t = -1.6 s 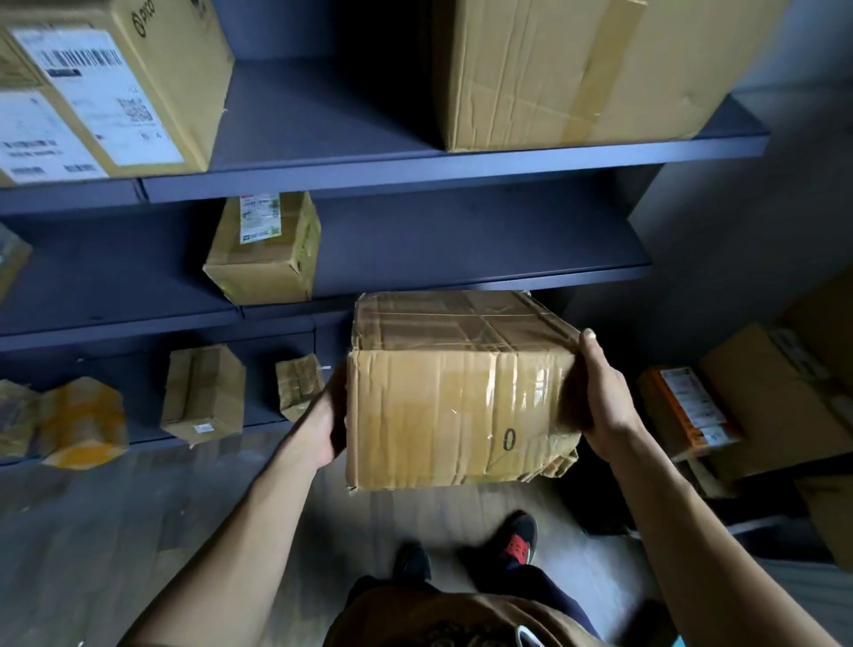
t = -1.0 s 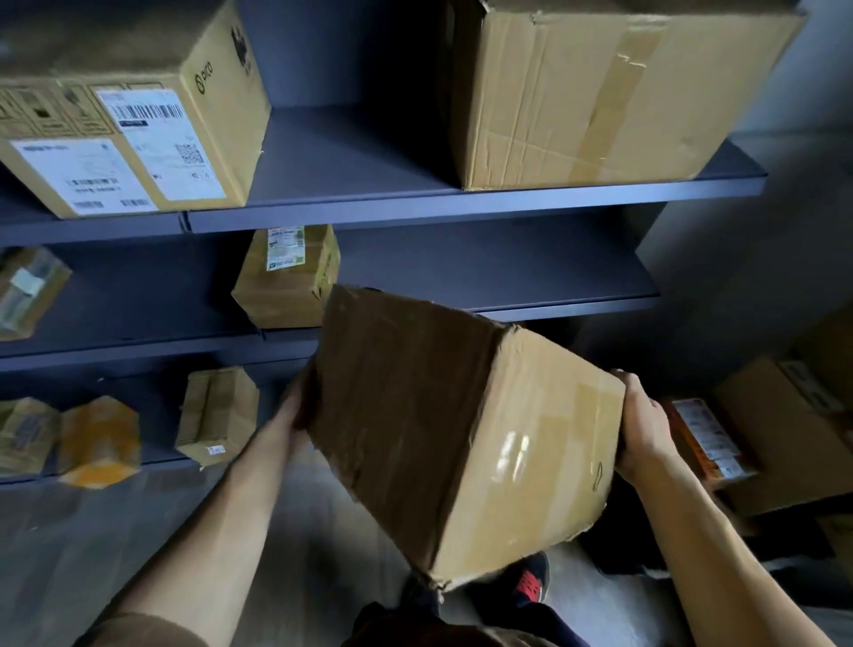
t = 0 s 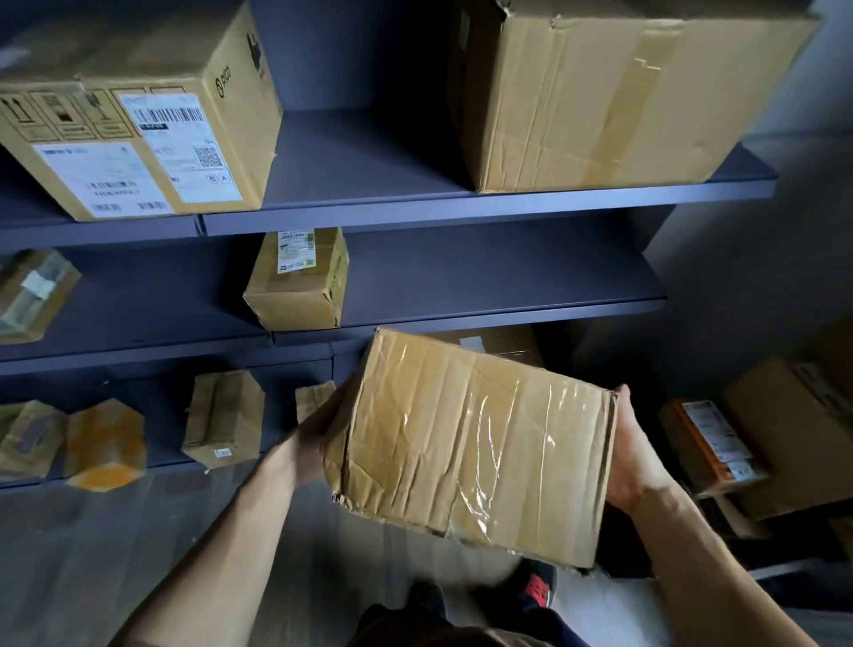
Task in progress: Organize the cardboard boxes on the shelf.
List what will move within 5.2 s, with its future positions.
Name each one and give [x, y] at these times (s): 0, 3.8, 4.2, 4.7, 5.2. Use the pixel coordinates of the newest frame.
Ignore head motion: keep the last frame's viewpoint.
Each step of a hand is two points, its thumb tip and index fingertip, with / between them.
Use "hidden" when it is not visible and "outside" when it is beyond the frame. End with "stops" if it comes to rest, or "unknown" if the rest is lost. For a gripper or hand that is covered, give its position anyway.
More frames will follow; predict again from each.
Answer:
large crumpled cardboard box: [473, 447] [542, 351] [540, 323] [564, 280] [565, 278]
left hand: [355, 403]/[366, 414] [483, 320]/[443, 329] [519, 322]/[502, 335] [595, 285]/[592, 287] [602, 260]/[592, 277]
right hand: [621, 382]/[548, 401] [665, 319]/[647, 324] [712, 289]/[687, 296] [691, 282]/[664, 289] [675, 281]/[660, 294]

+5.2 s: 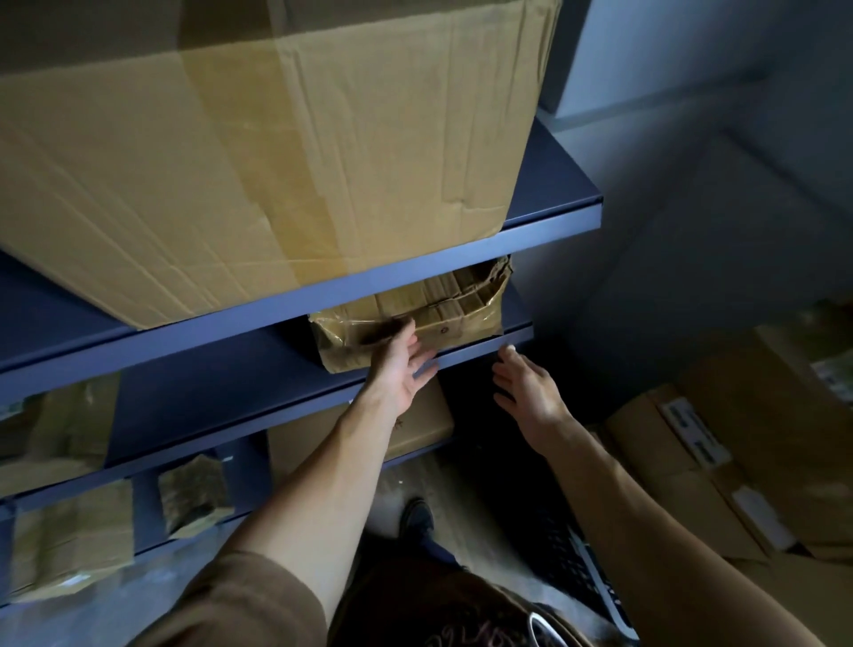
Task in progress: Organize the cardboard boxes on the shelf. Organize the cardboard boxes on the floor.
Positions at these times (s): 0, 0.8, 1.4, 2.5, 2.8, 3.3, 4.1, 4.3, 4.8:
large crumpled cardboard box: [413, 317] [411, 296] [411, 296] hidden hidden hidden hidden hidden hidden
left hand: [419, 324]/[422, 336] [316, 433]/[312, 423] outside outside outside outside outside outside outside
right hand: [505, 346]/[502, 349] [397, 432]/[381, 449] outside outside outside outside outside outside outside

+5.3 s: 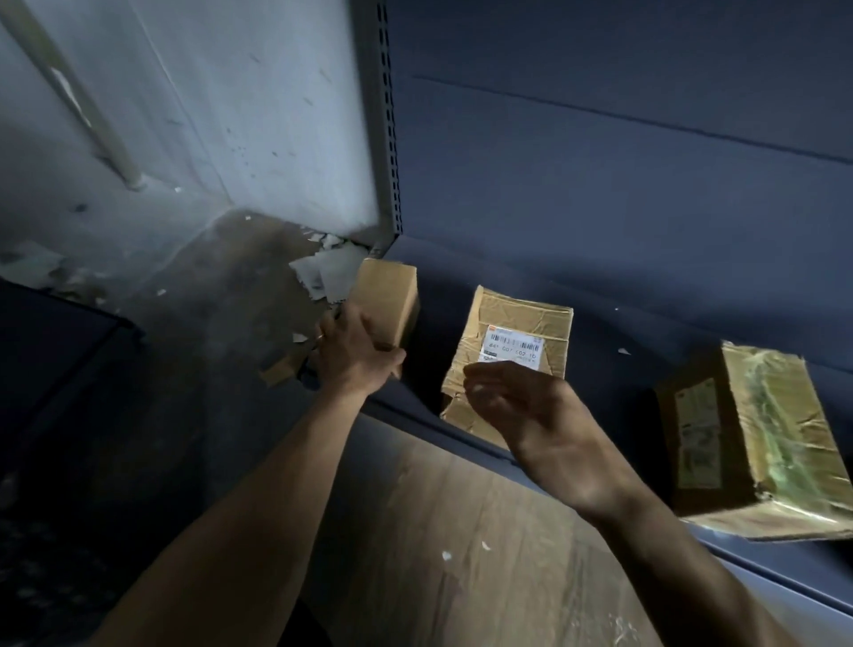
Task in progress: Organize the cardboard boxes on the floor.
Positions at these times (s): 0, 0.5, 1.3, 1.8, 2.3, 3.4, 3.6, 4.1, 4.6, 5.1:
small cardboard box with blue-and-white label: [381, 307] [463, 228] [474, 302] [505, 296] [529, 297] [497, 234] [500, 227] [487, 267] [373, 180] [377, 325]
left hand: [404, 354]/[368, 325] [475, 295]/[405, 249] [421, 251]/[492, 299] [479, 408]/[435, 219] [503, 373]/[472, 267] [440, 292]/[410, 226] [411, 293]/[406, 218] [430, 277]/[422, 284] [365, 260]/[357, 265] [377, 341]/[377, 362]
right hand: [469, 388]/[455, 370] [507, 310]/[527, 259] [483, 417]/[545, 248] [566, 308]/[513, 311] [545, 388]/[544, 269] [539, 357]/[550, 293] [534, 367]/[539, 301] [555, 353]/[535, 290] [547, 320]/[541, 293] [538, 358]/[534, 336]

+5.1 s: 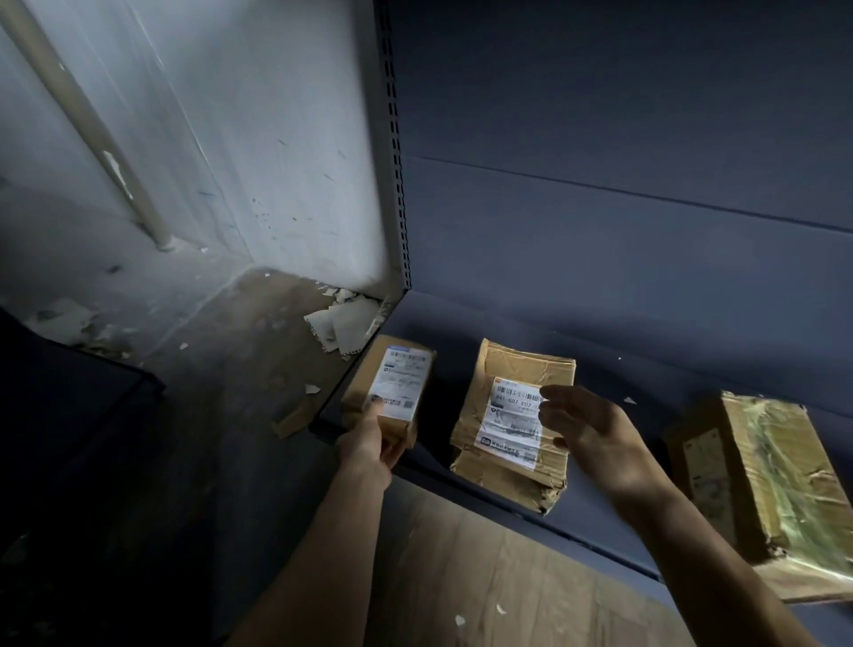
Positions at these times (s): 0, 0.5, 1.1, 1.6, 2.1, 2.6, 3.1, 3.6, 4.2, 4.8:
small cardboard box with blue-and-white label: [391, 387] [385, 367] stops
dented cardboard box with white label: [514, 424] [514, 424] [522, 360] [514, 350] [513, 362] [492, 336] [496, 363] [503, 346] [454, 368] [521, 396]
left hand: [388, 394]/[388, 414] [397, 370]/[404, 366] [504, 362]/[477, 331] [483, 360]/[442, 329] [449, 336]/[455, 342] [416, 389]/[429, 404] [420, 343]/[444, 360] [416, 324]/[405, 281] [400, 328]/[394, 343] [479, 397]/[473, 368]
right hand: [542, 411]/[538, 389] [584, 415]/[578, 422] [599, 412]/[572, 381] [525, 410]/[565, 344] [580, 356]/[551, 352] [556, 372]/[575, 304] [569, 338]/[553, 352] [554, 400]/[529, 416] [537, 366]/[549, 415] [570, 405]/[540, 417]

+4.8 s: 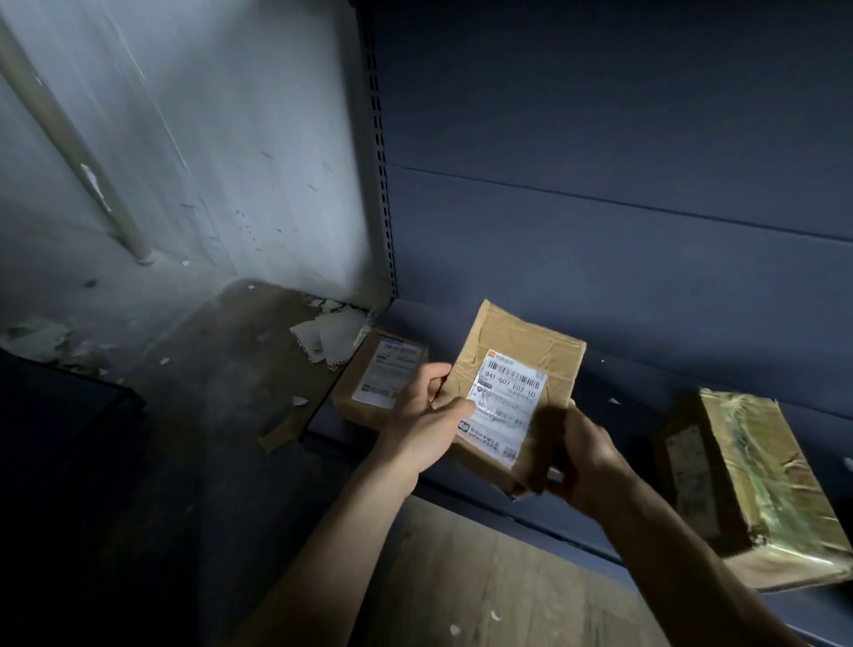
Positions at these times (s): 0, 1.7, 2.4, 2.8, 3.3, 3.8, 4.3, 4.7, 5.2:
dented cardboard box with white label: [510, 398] [538, 397] stops
narrow cardboard box with yellow-green tape: [749, 488] [749, 488] [749, 488] [749, 488] [705, 462] [665, 408] [681, 432] [691, 439] [678, 419]
right hand: [558, 406]/[529, 419] [509, 382]/[498, 365] unknown

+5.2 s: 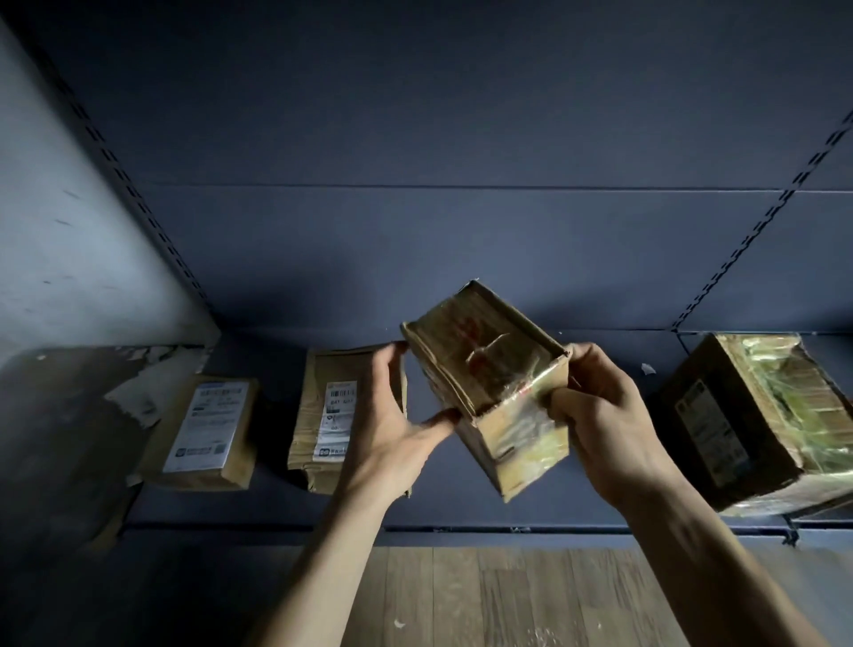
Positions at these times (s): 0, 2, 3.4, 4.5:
narrow cardboard box with yellow-green tape: [490, 387] [469, 376] [525, 420] [490, 397]
left hand: [473, 412]/[418, 340] [393, 357]/[430, 365] [518, 430]/[506, 428] [578, 465]/[555, 455]
right hand: [555, 414]/[550, 379] [561, 371]/[518, 374] [565, 430]/[567, 443] [545, 426]/[556, 428]

